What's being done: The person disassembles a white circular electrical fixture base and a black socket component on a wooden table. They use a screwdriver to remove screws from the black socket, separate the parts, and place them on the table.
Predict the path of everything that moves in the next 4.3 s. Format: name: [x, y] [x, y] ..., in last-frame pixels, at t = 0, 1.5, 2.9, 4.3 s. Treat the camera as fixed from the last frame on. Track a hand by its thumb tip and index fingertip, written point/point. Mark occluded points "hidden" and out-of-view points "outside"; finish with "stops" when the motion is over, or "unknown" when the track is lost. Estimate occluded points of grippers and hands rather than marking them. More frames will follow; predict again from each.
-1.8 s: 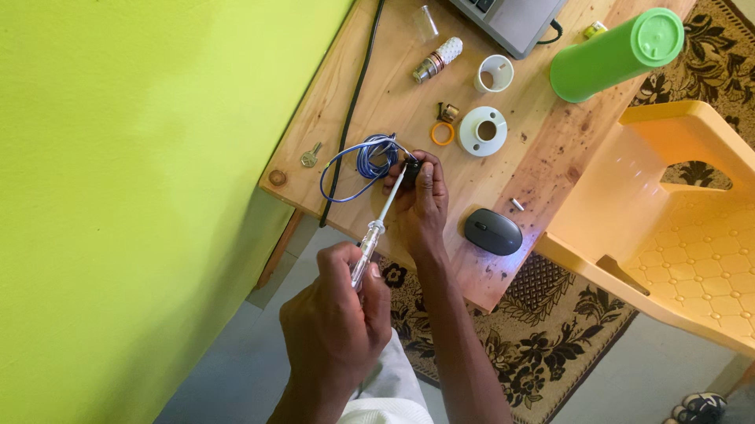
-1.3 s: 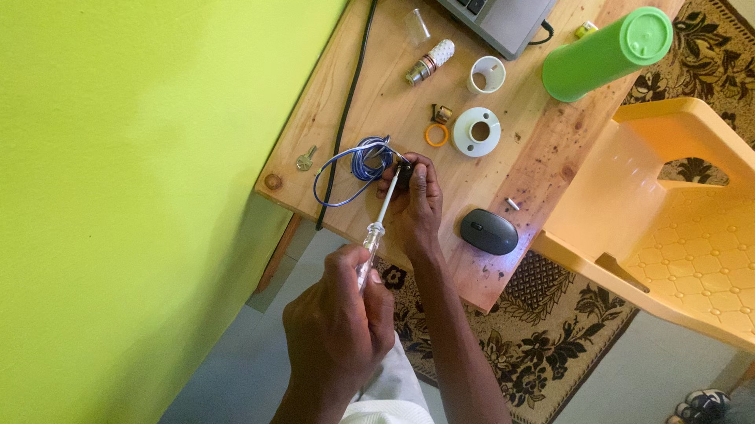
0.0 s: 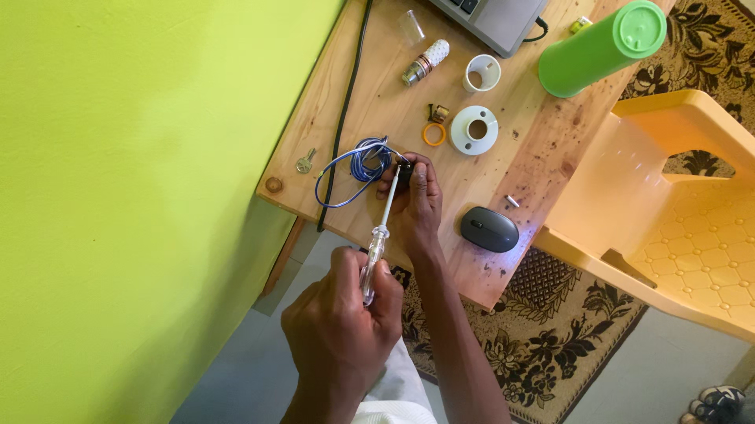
clear-handled screwdriver: [380, 233] [374, 231] [370, 229] [368, 222]
left hand: [381, 265]/[368, 273] [375, 261]/[357, 255] [368, 269]/[344, 249] [369, 259]/[343, 232]

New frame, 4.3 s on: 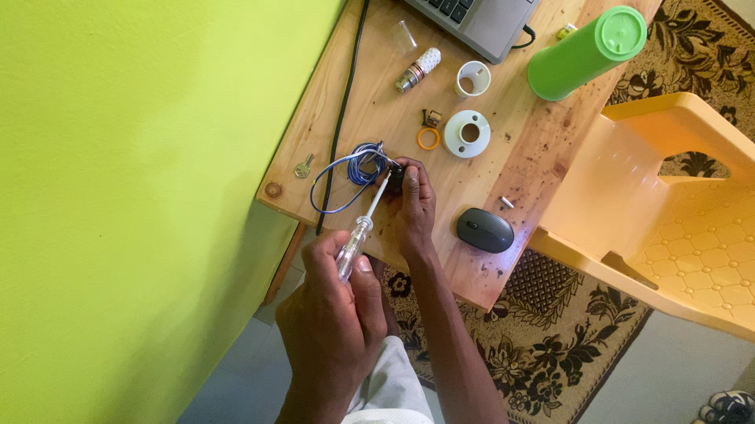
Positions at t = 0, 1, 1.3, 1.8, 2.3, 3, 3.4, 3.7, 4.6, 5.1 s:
clear-handled screwdriver: [363, 224] [367, 230] [368, 230] [370, 234] [358, 233] [358, 175] [372, 144] [381, 147] [364, 145] [388, 153]
black socket component: [395, 178] [396, 179] [395, 179] [396, 180] [396, 178] [396, 181] [398, 185] [399, 190] [395, 191] [402, 192]
left hand: [365, 259]/[340, 234] [369, 254]/[347, 269] [375, 264]/[343, 234] [375, 256]/[354, 228] [354, 257]/[344, 228] [375, 207]/[376, 208] [391, 167]/[393, 170] [386, 178]/[384, 187] [385, 174]/[389, 179] [393, 180]/[391, 188]
right hand: [413, 169]/[396, 164] [415, 170]/[396, 164] [414, 171]/[395, 165] [414, 171]/[395, 166] [415, 171]/[394, 166] [414, 171]/[394, 170] [414, 171]/[388, 173] [415, 170]/[398, 177] [411, 173]/[389, 187] [419, 172]/[398, 184]

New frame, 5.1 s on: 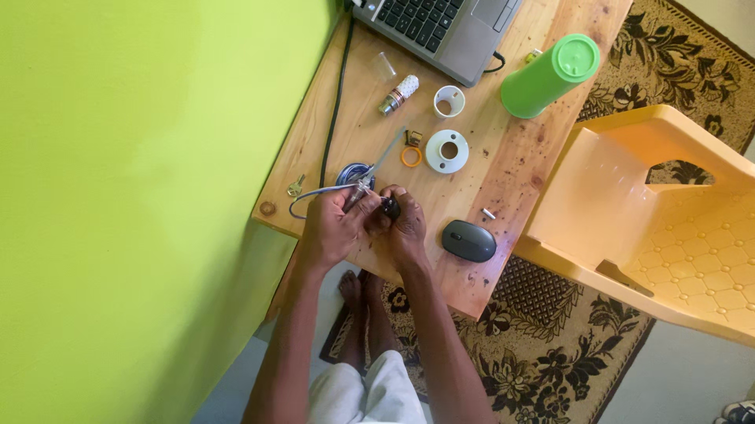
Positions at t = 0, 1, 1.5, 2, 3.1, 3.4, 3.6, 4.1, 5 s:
clear-handled screwdriver: [372, 172] [385, 177] [375, 171] [373, 167] [381, 153] [361, 201] [375, 246] [359, 256] [358, 254]
left hand: [377, 196]/[377, 203] [373, 200]/[361, 200] [369, 192]/[362, 195] [363, 194]/[362, 193] [380, 176]/[377, 188] [369, 228]/[348, 207] [370, 274]/[359, 256] [351, 288]/[347, 264] [348, 287]/[346, 263]
right hand: [404, 188]/[385, 200] [399, 185]/[381, 201] [399, 184]/[382, 198] [399, 184]/[381, 199] [403, 187]/[387, 192] [409, 190]/[389, 188] [413, 191]/[392, 184] [417, 188]/[391, 185] [421, 194]/[392, 189]

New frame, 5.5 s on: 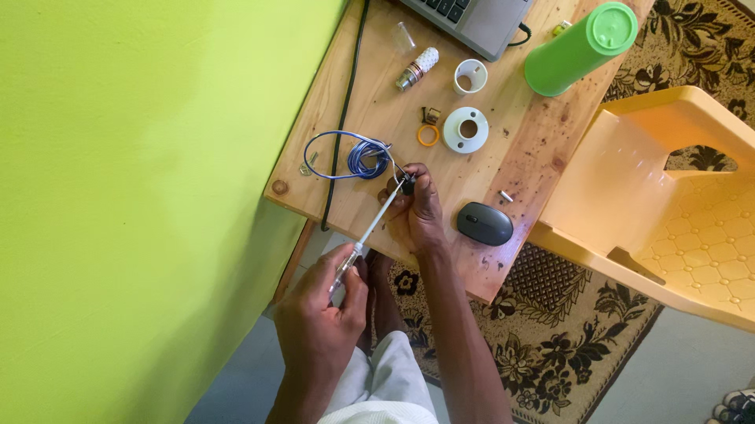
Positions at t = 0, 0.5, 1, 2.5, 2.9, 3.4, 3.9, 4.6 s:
clear-handled screwdriver: [363, 239] [362, 243] [357, 240] [368, 242] [371, 178] [377, 143] [339, 125] [348, 128]
black socket component: [407, 184] [408, 185] [408, 185] [412, 186] [411, 190] [408, 193] [413, 201] [431, 194]
left hand: [353, 271]/[346, 243] [355, 273]/[331, 258] [348, 267]/[322, 261] [358, 275]/[343, 260] [389, 205]/[387, 196] [397, 167]/[398, 182] [374, 142]/[378, 162] [355, 154]/[350, 142]
right hand: [430, 180]/[409, 173] [430, 180]/[409, 175] [430, 180]/[411, 175] [433, 180]/[411, 174] [434, 177]/[407, 180] [425, 177]/[407, 182] [430, 185]/[413, 189] [447, 179]/[428, 185]

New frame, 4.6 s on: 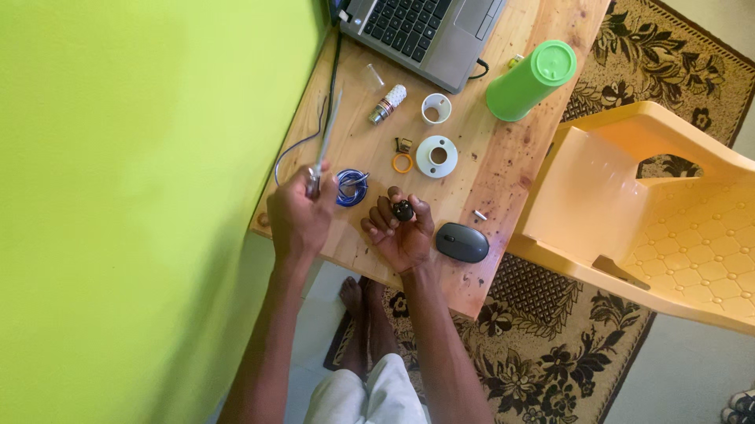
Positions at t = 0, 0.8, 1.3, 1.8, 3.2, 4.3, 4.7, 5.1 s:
clear-handled screwdriver: [322, 155] [331, 173] [327, 212] [282, 247] [372, 187] [356, 171] [317, 174] [359, 194]
black socket component: [402, 211] [399, 206] [393, 197] [369, 203] [378, 204] [385, 204] stops
coiled blue and white wire: [349, 187] [347, 186] [337, 188] [310, 221] [326, 145] stops
left hand: [330, 178]/[325, 168] [340, 186]/[331, 183] [329, 214]/[317, 209] [295, 246]/[278, 234] [372, 204]/[377, 195] [359, 192]/[363, 188] [340, 195]/[346, 195] [370, 213]/[372, 208]
right hand: [416, 196]/[399, 202] [417, 197]/[391, 194] [412, 200]/[389, 186] [373, 212]/[374, 194] [388, 207]/[387, 198] [386, 211]/[393, 193] [390, 213]/[394, 196] [392, 210]/[389, 194]

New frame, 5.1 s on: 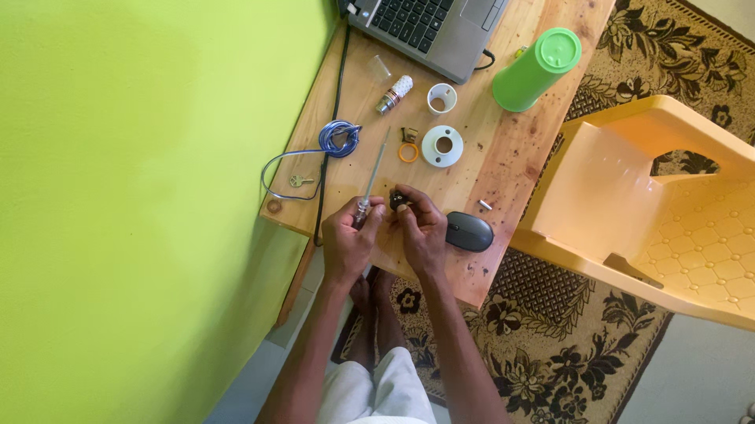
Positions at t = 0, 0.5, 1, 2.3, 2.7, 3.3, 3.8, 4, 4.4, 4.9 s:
clear-handled screwdriver: [368, 188] [373, 184] [381, 188] [371, 246] [367, 246] [358, 245] [356, 243] stops
left hand: [379, 207]/[381, 202] [386, 200]/[385, 203] [387, 203]/[383, 205] [364, 266]/[362, 244] [364, 262]/[362, 240] [356, 255]/[352, 237] [344, 251]/[347, 254] [351, 258]/[332, 251] [333, 251]/[339, 258] [329, 251]/[330, 264]
right hand: [401, 206]/[398, 189] [397, 210]/[394, 193] [403, 208]/[396, 194] [420, 196]/[411, 190] [418, 196]/[410, 189] stops

